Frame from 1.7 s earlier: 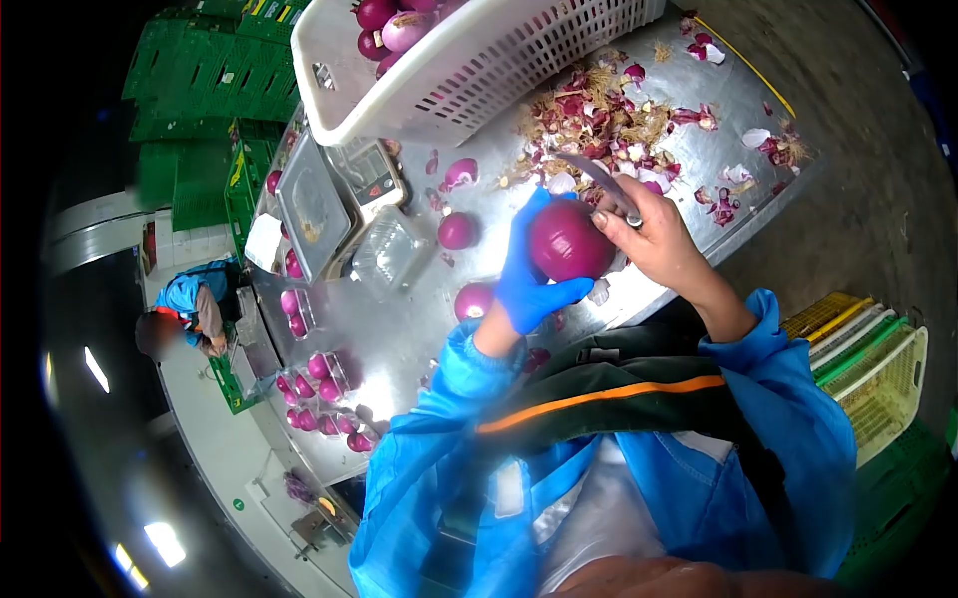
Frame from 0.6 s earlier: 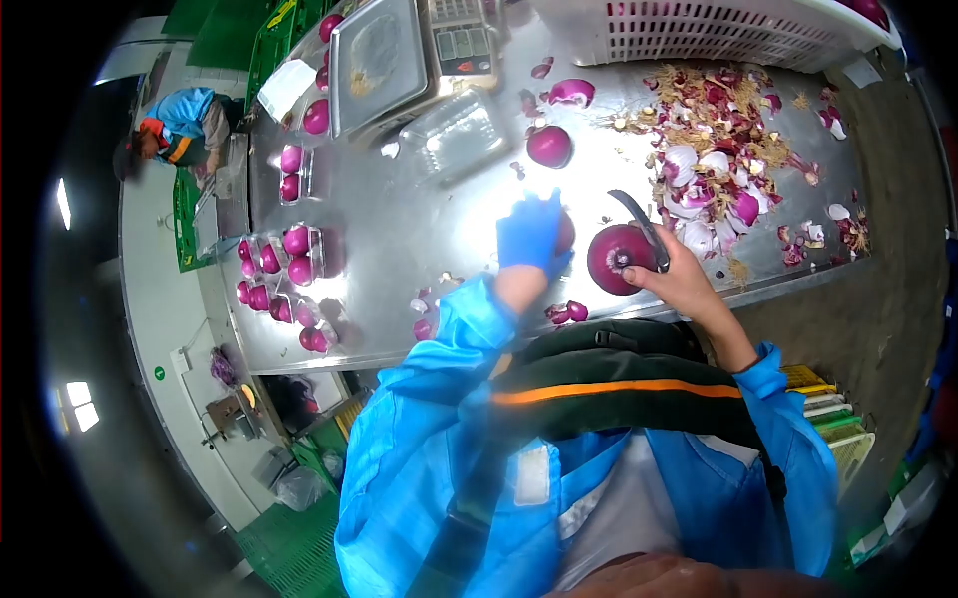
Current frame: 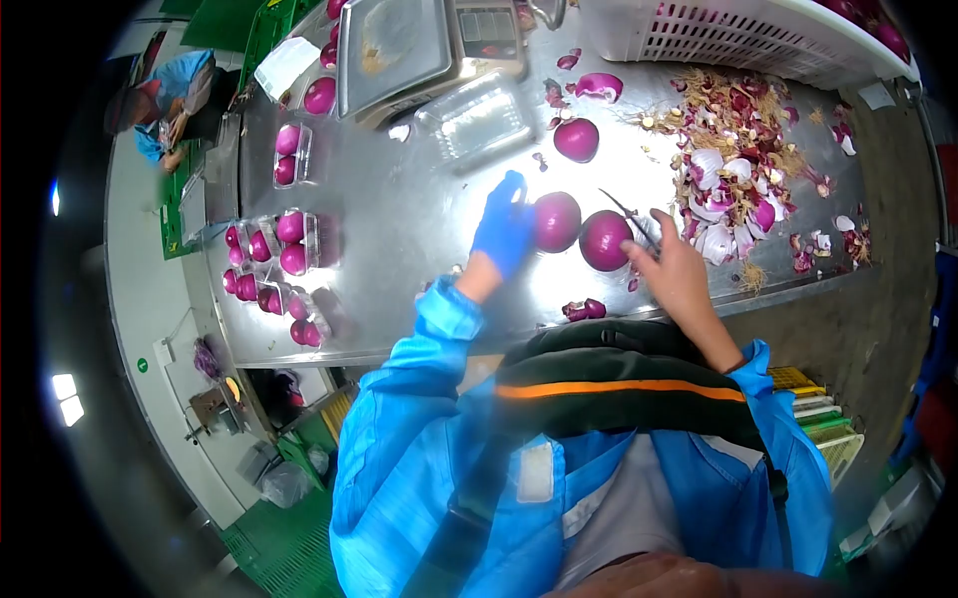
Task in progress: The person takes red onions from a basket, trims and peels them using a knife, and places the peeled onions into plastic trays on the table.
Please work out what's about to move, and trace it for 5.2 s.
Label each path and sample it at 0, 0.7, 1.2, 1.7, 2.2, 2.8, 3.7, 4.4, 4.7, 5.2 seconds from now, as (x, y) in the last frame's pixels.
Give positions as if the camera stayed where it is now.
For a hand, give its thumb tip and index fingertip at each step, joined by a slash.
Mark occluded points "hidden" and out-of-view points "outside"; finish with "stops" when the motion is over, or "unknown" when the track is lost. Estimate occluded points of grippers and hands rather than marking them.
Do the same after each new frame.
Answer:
curved knife: (641, 230) (474, 226) (527, 187) (602, 199) (739, 192) (784, 217) (837, 213) (811, 213) (804, 218) (846, 230)
dark red onion: (605, 241) (429, 207) (312, 162) stops
peeled red onion: (552, 221) (399, 247) (295, 159) stops
large purple onion: hidden hidden hidden hidden hidden hidden (834, 197) (792, 216) (806, 210) (817, 216)
clear plastic tray: (573, 232) (412, 227) (308, 165) stops
clear plastic tray: (477, 123) (477, 123) (477, 123) (471, 117) (638, 212) hidden hidden hidden hidden hidden
left hand: (535, 215)/(520, 177) (367, 243)/(369, 247) (408, 159)/(396, 136) (462, 161)/(456, 161) (659, 230)/(671, 198) unknown
right hand: (628, 246)/(653, 230) (472, 251)/(480, 230) (521, 217)/(521, 216) (592, 220)/(585, 224) (717, 198)/(714, 201) (773, 221)/(761, 221) (841, 233)/(857, 207) (808, 237)/(804, 209) (806, 242)/(819, 214) (849, 239)/(819, 202)

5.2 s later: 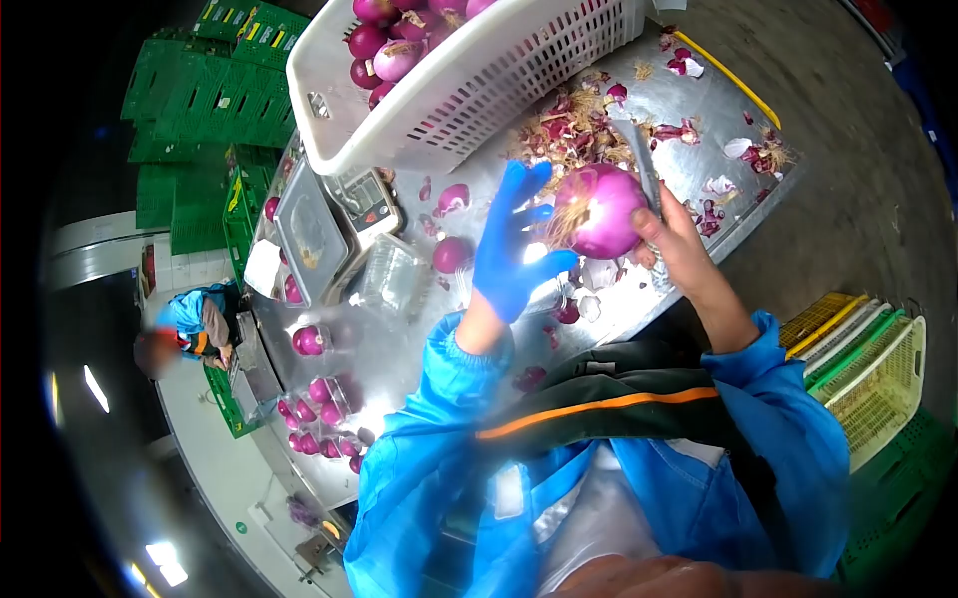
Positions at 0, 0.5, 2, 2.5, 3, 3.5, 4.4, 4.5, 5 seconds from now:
curved knife: (651, 191) (599, 240) (608, 204) (611, 254) (614, 248) (597, 232) (609, 230) (607, 228) (619, 194)
large purple onion: (602, 211) (556, 243) (568, 243) (533, 224) (547, 230) stops
left hand: (579, 261)/(521, 168) (557, 261)/(558, 204) (540, 228)/(547, 194) (520, 218)/(534, 199) (535, 219)/(546, 205) (532, 210)/(543, 202) (545, 221)/(548, 207) stops
right hand: (638, 208)/(617, 185) (621, 249)/(612, 218) (590, 221)/(584, 208) (634, 260)/(620, 228) (643, 237)/(624, 211) (612, 245)/(606, 219) (635, 232)/(620, 200) (630, 233)/(617, 200) (617, 219)/(614, 208)

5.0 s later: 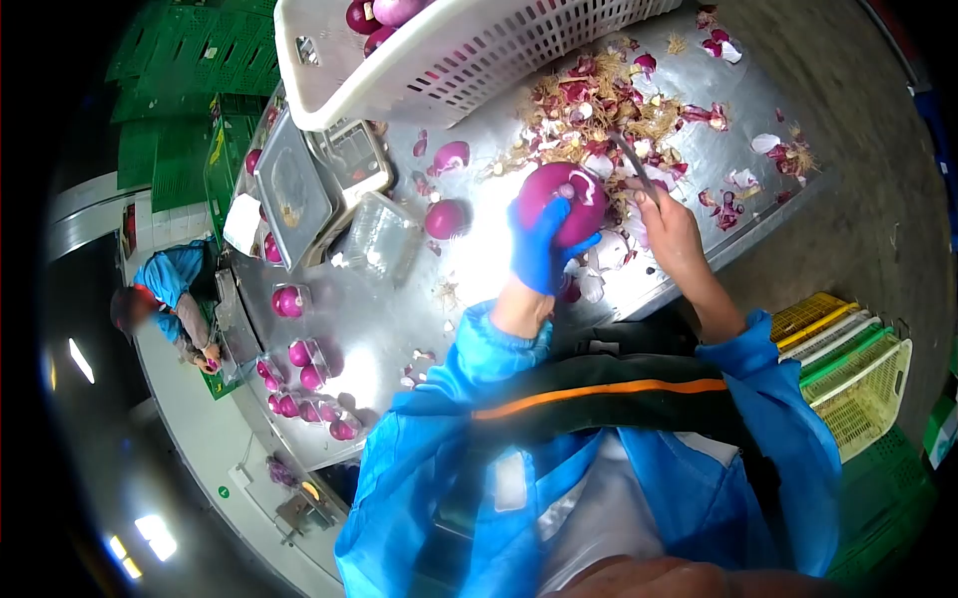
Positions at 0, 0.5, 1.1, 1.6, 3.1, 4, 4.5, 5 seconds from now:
curved knife: (642, 175) (632, 219) (628, 163) (609, 183) (627, 227) (637, 167) (615, 187) (629, 172)
large purple onion: (561, 205) (559, 211) (557, 209) (570, 216) (560, 206) (575, 217) (572, 223) (577, 197)
left hand: (563, 199)/(568, 179) (561, 204)/(569, 182) (564, 213)/(544, 187) (577, 226)/(555, 185) (556, 208)/(569, 180) (580, 218)/(583, 187) (576, 231)/(578, 189) (573, 211)/(571, 167)
right hand: (637, 202)/(634, 188) (656, 207)/(643, 185) (623, 192)/(618, 195) (615, 221)/(610, 179) (649, 225)/(643, 197) (628, 185)/(623, 170) (616, 203)/(617, 186) (604, 197)/(609, 185)

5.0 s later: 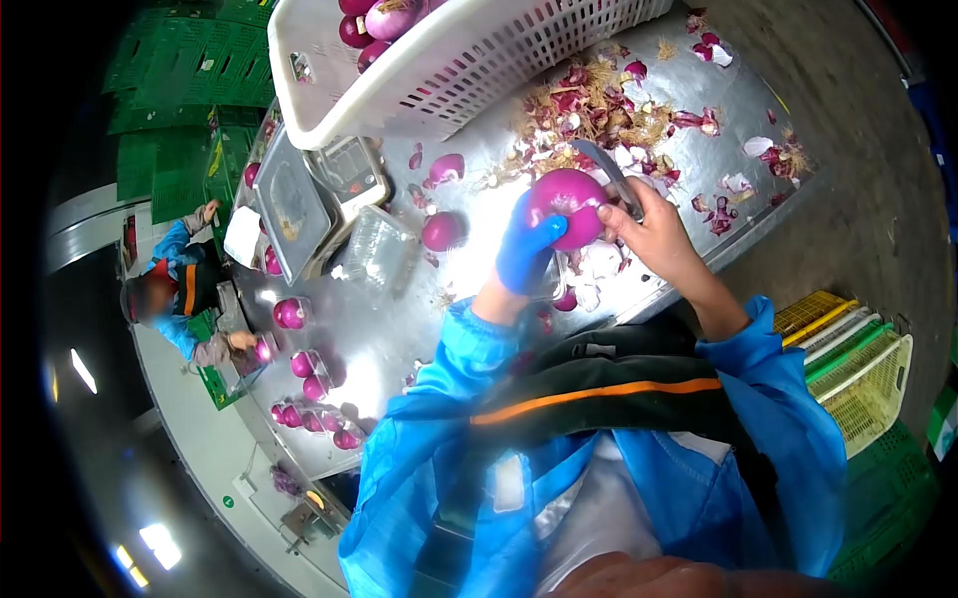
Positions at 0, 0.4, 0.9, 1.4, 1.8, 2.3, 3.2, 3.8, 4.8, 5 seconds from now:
curved knife: (620, 182) (588, 242) (602, 169) (611, 223) (613, 219) (599, 200) (613, 180) (623, 178) (626, 216) (625, 189)
large purple onion: (569, 209) (562, 229) (581, 251) (547, 214) (553, 221) (550, 212) (577, 232) (582, 248) (556, 218) (557, 222)
left hand: (564, 223)/(563, 179) (572, 231)/(563, 194) (598, 265)/(582, 215) (532, 205)/(541, 186) (557, 225)/(548, 186) (565, 215)/(533, 184) (575, 247)/(564, 187) (575, 263)/(582, 202) (551, 219)/(544, 185) (562, 226)/(546, 186)
right hand: (595, 208)/(601, 195) (606, 232)/(593, 198) (601, 196)/(610, 189) (625, 239)/(623, 204) (639, 228)/(631, 193) (604, 202)/(603, 203) (600, 204)/(603, 188) (620, 201)/(622, 185) (646, 221)/(637, 188) (637, 207)/(634, 181)

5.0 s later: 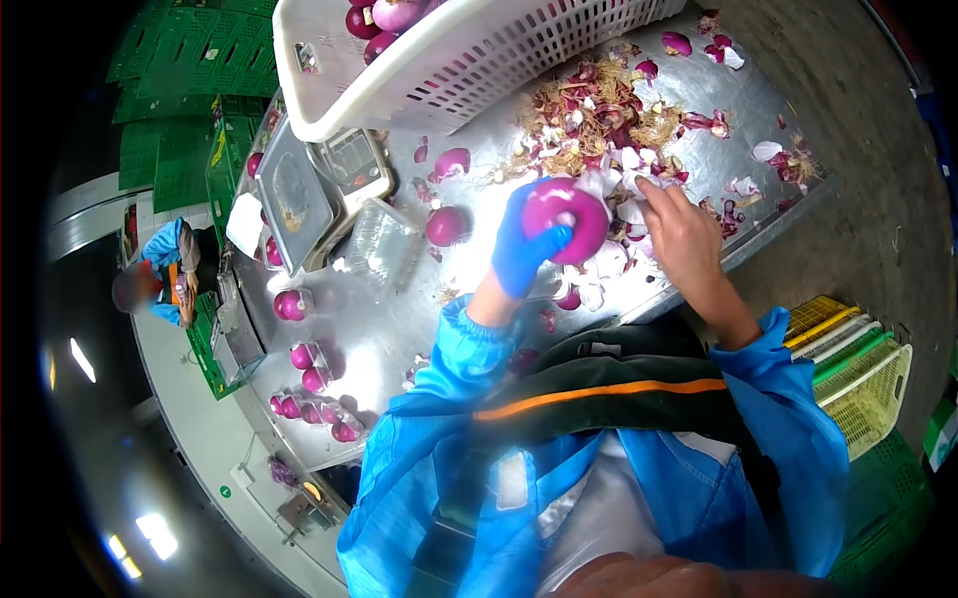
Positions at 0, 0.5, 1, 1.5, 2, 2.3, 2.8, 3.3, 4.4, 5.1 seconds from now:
curved knife: (633, 190) (605, 221) (623, 201) (592, 241) (633, 176) (619, 210) (625, 179) (610, 212) (591, 237) (594, 240)
large purple onion: (564, 221) (574, 227) (567, 225) (574, 240) (571, 226) (566, 223) (584, 236) (569, 226) (575, 227) (569, 218)
left hand: (570, 226)/(554, 185) (577, 229)/(566, 186) (572, 230)/(560, 187) (599, 262)/(575, 203) (577, 238)/(562, 182) (562, 231)/(556, 182) (575, 251)/(572, 189) (559, 217)/(580, 201) (602, 250)/(562, 183) (532, 194)/(575, 193)
right hand: (645, 208)/(643, 182) (611, 231)/(608, 191) (619, 220)/(623, 180) (611, 234)/(605, 204) (622, 203)/(623, 181) (612, 223)/(610, 187) (623, 206)/(624, 195) (600, 231)/(602, 199) (611, 238)/(610, 204) (613, 236)/(610, 201)

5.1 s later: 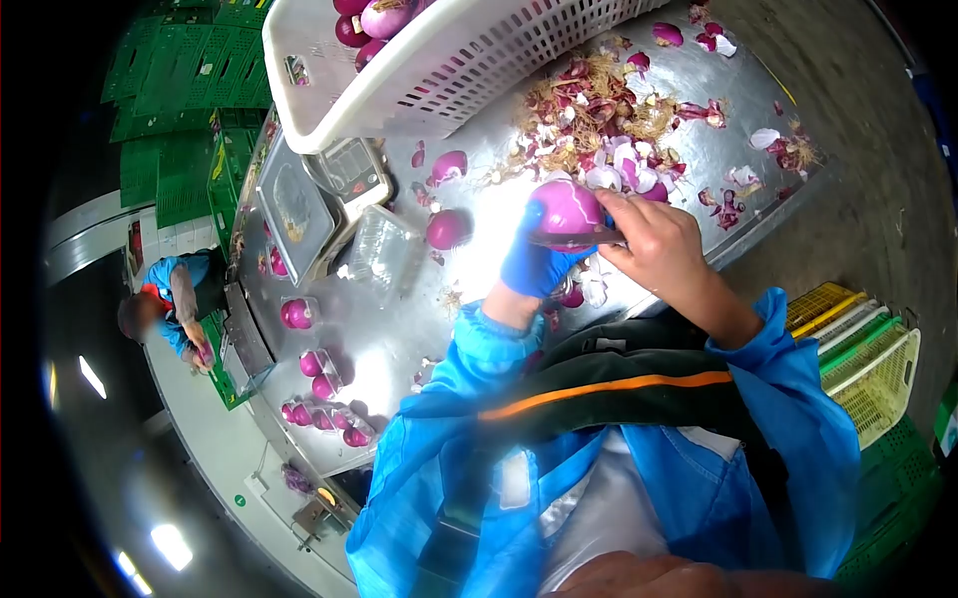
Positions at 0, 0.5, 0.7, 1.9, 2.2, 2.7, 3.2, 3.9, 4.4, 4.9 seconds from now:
curved knife: (591, 238) (616, 206) (592, 239) (640, 184) (637, 190) (592, 268) (592, 251) (610, 213) (631, 194) (600, 223)
large purple onion: (566, 217) (568, 227) (571, 226) (584, 257) (568, 259) (562, 240) (567, 237) (591, 273) (574, 280) (499, 277)
left hand: (527, 194)/(571, 190) (564, 234)/(551, 179) (560, 231)/(562, 182) (594, 299)/(551, 179) (534, 262)/(565, 194) (591, 246)/(577, 205) (587, 243)/(582, 208) (575, 266)/(589, 197) (566, 297)/(560, 189) (520, 291)/(472, 233)
right hand: (611, 232)/(605, 197) (607, 228)/(609, 185) (611, 236)/(604, 196) (618, 225)/(617, 189) (617, 244)/(614, 233) (613, 260)/(606, 223) (615, 240)/(613, 208) (610, 258)/(602, 225) (619, 220)/(620, 188) (594, 257)/(591, 247)

